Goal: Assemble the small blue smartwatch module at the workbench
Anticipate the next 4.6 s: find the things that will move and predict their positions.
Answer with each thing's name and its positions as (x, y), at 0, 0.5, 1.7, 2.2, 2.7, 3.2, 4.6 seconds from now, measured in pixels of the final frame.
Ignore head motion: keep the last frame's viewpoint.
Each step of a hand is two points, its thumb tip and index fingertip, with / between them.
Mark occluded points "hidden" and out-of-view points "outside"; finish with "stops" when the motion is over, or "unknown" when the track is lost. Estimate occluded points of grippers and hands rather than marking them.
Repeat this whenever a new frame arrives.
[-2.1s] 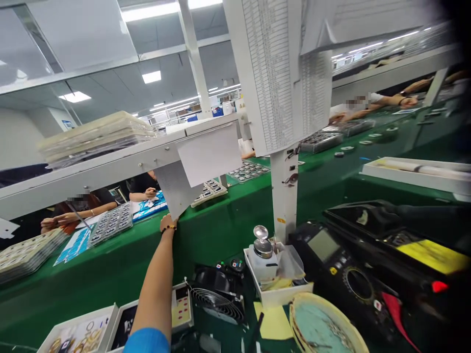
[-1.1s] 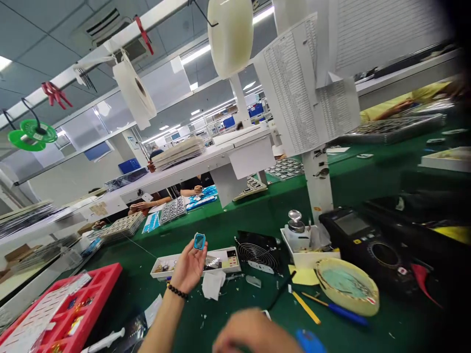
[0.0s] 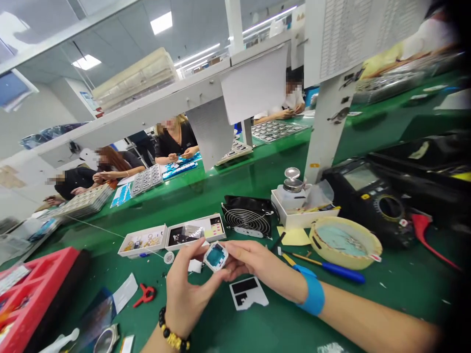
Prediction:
left hand: (220, 267)/(203, 240) (221, 269)/(204, 242) (215, 260)/(209, 242) (215, 260)/(211, 240) stops
right hand: (225, 244)/(216, 260) (222, 248)/(220, 272) (226, 244)/(211, 237) (223, 254)/(210, 239) (222, 254)/(210, 242) (223, 253)/(210, 249) (226, 256)/(213, 242)

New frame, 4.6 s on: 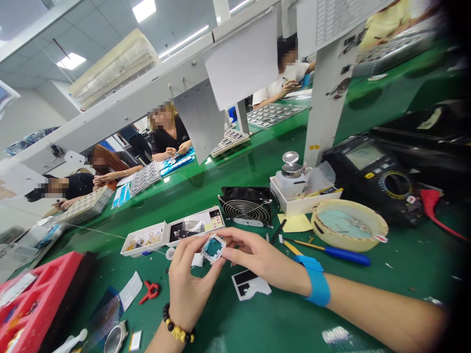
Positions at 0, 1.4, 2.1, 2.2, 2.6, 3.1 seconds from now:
small blue and white smartwatch module: (213, 248) (220, 241) (226, 245) (226, 245) (230, 247) (232, 248)
left hand: (217, 255)/(210, 237) (221, 250)/(216, 242) (226, 256)/(221, 249) (226, 256)/(221, 249) (231, 260)/(225, 252) (235, 261)/(225, 255)
right hand: (223, 250)/(210, 236) (227, 236)/(215, 229) (226, 239)/(218, 239) (226, 239)/(219, 240) (227, 239)/(224, 245) (226, 240)/(224, 245)

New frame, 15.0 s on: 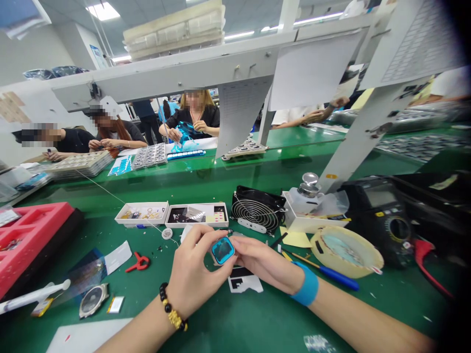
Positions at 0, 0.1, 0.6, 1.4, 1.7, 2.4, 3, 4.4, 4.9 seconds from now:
small blue and white smartwatch module: (222, 250) (222, 250) (222, 250) (220, 249) (221, 247) (226, 242) (227, 246) (234, 251) (233, 250)
left hand: (229, 253)/(230, 234) (229, 253)/(229, 234) (229, 254)/(228, 236) (229, 251)/(224, 239) (235, 253)/(225, 238) (234, 244)/(225, 242) (224, 230)/(230, 242) (244, 250)/(236, 241) (245, 255)/(234, 244)
right hand: (230, 240)/(220, 249) (230, 240)/(220, 248) (231, 239)/(221, 251) (233, 244)/(227, 251) (232, 249)/(226, 250) (236, 244)/(233, 249) (241, 240)/(233, 236) (245, 243)/(231, 238) (249, 243)/(234, 241)

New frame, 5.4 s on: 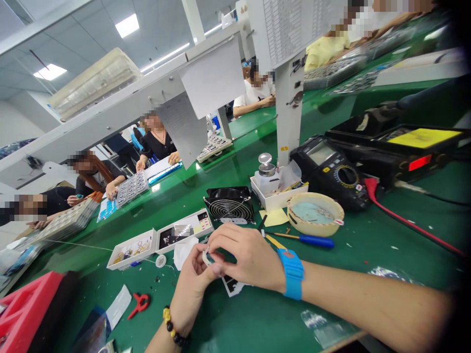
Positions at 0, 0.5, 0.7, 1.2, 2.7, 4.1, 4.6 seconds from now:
small blue and white smartwatch module: (209, 259) (207, 258) (203, 255) (204, 258) (204, 251) (203, 252) (200, 252)
left hand: (220, 261)/(214, 252) (221, 263)/(209, 253) (217, 259)/(206, 247) (220, 266)/(204, 249) (213, 256)/(203, 246) (196, 242)/(212, 244) (198, 245)/(206, 241)
right hand: (221, 251)/(220, 257) (218, 257)/(217, 261) (216, 253)/(213, 257) (211, 263)/(207, 263) (217, 245)/(219, 250) (217, 233)/(216, 239) (212, 235)/(205, 238)

